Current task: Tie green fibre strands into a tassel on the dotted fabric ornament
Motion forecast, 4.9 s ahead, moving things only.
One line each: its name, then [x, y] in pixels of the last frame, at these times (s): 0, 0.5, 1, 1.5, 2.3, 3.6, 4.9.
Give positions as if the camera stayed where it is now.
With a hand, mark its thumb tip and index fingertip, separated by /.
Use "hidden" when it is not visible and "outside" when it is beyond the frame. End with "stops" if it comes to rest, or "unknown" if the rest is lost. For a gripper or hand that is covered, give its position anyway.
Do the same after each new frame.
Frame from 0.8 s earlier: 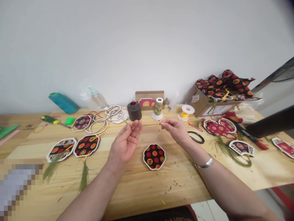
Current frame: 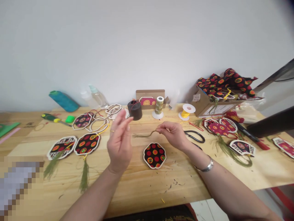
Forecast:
bundle of green fibre strands: [148, 134] [147, 136] [146, 137] [144, 135] [143, 139] [144, 142] [139, 143]
black scissors: [191, 136] [191, 136] [191, 136] [191, 136] [186, 140] [167, 143] [195, 142]
left hand: [131, 126]/[133, 119] [156, 143]/[156, 129] [152, 142]/[156, 134] [147, 138]/[153, 137] [150, 134]/[151, 135] [152, 134]/[152, 135] [143, 128]/[143, 130]
right hand: [157, 129]/[156, 132] [155, 135]/[151, 139] [154, 135]/[151, 138] [156, 131]/[153, 130] [184, 146]/[186, 143] [161, 145]/[171, 156] [199, 145]/[203, 145]

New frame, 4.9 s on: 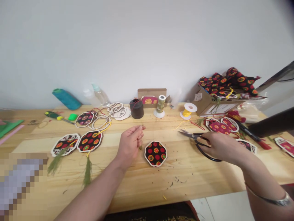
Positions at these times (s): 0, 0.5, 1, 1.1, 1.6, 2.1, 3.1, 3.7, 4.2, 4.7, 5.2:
bundle of green fibre strands: [141, 141] [146, 138] [147, 139] [148, 139] [150, 137] [152, 139] [140, 138] [140, 138] [144, 138] [146, 139] [147, 139]
left hand: [145, 127]/[145, 128] [151, 130]/[153, 134] [154, 134]/[155, 137] [154, 133]/[155, 138] [152, 132]/[157, 132] [156, 135]/[157, 138] [143, 126]/[143, 128] [144, 127]/[145, 131] [147, 129]/[150, 128] [150, 131]/[152, 130] [151, 131]/[153, 130]
right hand: [201, 144]/[205, 144] [155, 134]/[152, 124] [152, 133]/[152, 132] [152, 132]/[154, 134] [155, 130]/[158, 134] [155, 130]/[158, 134] [152, 128]/[151, 132] outside/[239, 11] [147, 132]/[148, 138] [148, 133]/[149, 140] [149, 135]/[150, 142]

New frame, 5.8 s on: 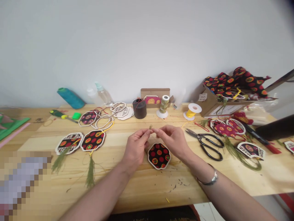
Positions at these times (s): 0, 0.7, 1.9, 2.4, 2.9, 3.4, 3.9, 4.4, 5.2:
bundle of green fibre strands: [149, 135] [156, 138] [160, 131] [161, 130] [154, 139] [154, 148] [155, 154] [157, 151] [158, 154]
left hand: [153, 131]/[154, 130] [160, 137]/[163, 139] [156, 135]/[160, 135] [161, 135]/[167, 141] [156, 133]/[155, 138] [155, 133]/[156, 134] [156, 134]/[157, 137] [159, 135]/[158, 139] [162, 139]/[162, 144]
right hand: [155, 130]/[156, 135] [158, 136]/[160, 137] [172, 119]/[170, 124] [169, 122]/[169, 126] [156, 149]/[158, 153] [156, 165]/[160, 168] [163, 186]/[155, 187] [159, 134]/[156, 136] [158, 134]/[160, 138]

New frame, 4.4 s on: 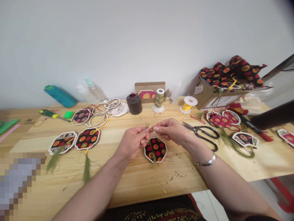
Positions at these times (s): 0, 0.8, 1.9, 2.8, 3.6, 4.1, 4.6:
bundle of green fibre strands: [152, 146] [152, 148] [149, 148] [147, 149] [149, 149] [148, 149] [144, 145]
black scissors: [201, 133] [201, 133] [201, 133] [188, 139] [173, 138] [171, 138] [174, 160]
left hand: [153, 130]/[153, 134] [156, 134]/[157, 138] [152, 128]/[152, 130] [150, 128]/[152, 128] [151, 130]/[154, 131] [151, 130]/[154, 132] [142, 122]/[144, 123]
right hand: [153, 128]/[151, 131] [151, 129]/[154, 133] [182, 126]/[182, 130] [183, 143]/[182, 139] [170, 140]/[174, 148] [165, 142]/[176, 147] [176, 178]/[185, 165]

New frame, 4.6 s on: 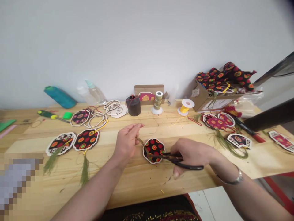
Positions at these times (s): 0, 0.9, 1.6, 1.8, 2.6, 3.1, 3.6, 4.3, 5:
bundle of green fibre strands: [143, 145] [147, 144] [149, 141] [150, 142] [151, 142] [139, 136] [132, 136] [134, 132] [141, 134]
black scissors: [172, 159] [204, 138] stops
left hand: [142, 123]/[143, 125] [151, 128]/[152, 133] [147, 128]/[153, 130] [152, 133]/[156, 132] [154, 134]/[155, 135] [135, 124]/[137, 121] [130, 122]/[132, 121] [137, 122]/[139, 123] [143, 125]/[146, 126]
right hand: [174, 178]/[182, 165] [151, 134]/[148, 122] [151, 128]/[153, 132] [154, 128]/[154, 132] [155, 127]/[156, 130] [156, 131]/[158, 134] [156, 116]/[156, 119] outside/[202, 6] [148, 125]/[153, 124]

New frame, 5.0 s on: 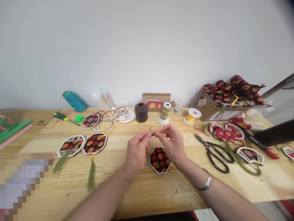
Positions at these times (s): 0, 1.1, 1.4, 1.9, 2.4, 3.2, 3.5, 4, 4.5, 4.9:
bundle of green fibre strands: [150, 141] [151, 143] [154, 143] [157, 141] [159, 139] [165, 132] [163, 134] [154, 142] [154, 147] [154, 148]
left hand: [153, 132]/[155, 133] [154, 133]/[156, 134] [157, 137]/[159, 136] [160, 139]/[163, 140] [160, 137]/[163, 140] [154, 135]/[154, 128] [160, 136]/[167, 145] [158, 136]/[157, 141] [155, 135]/[157, 137] [155, 135]/[155, 136]
right hand: [157, 132]/[162, 132] [160, 130]/[159, 132] [157, 135]/[156, 133] [158, 136]/[162, 140] [159, 133]/[164, 136] [177, 119]/[180, 125] [164, 131]/[166, 135] [157, 153]/[158, 158] [158, 167]/[159, 171] [158, 169]/[159, 175]

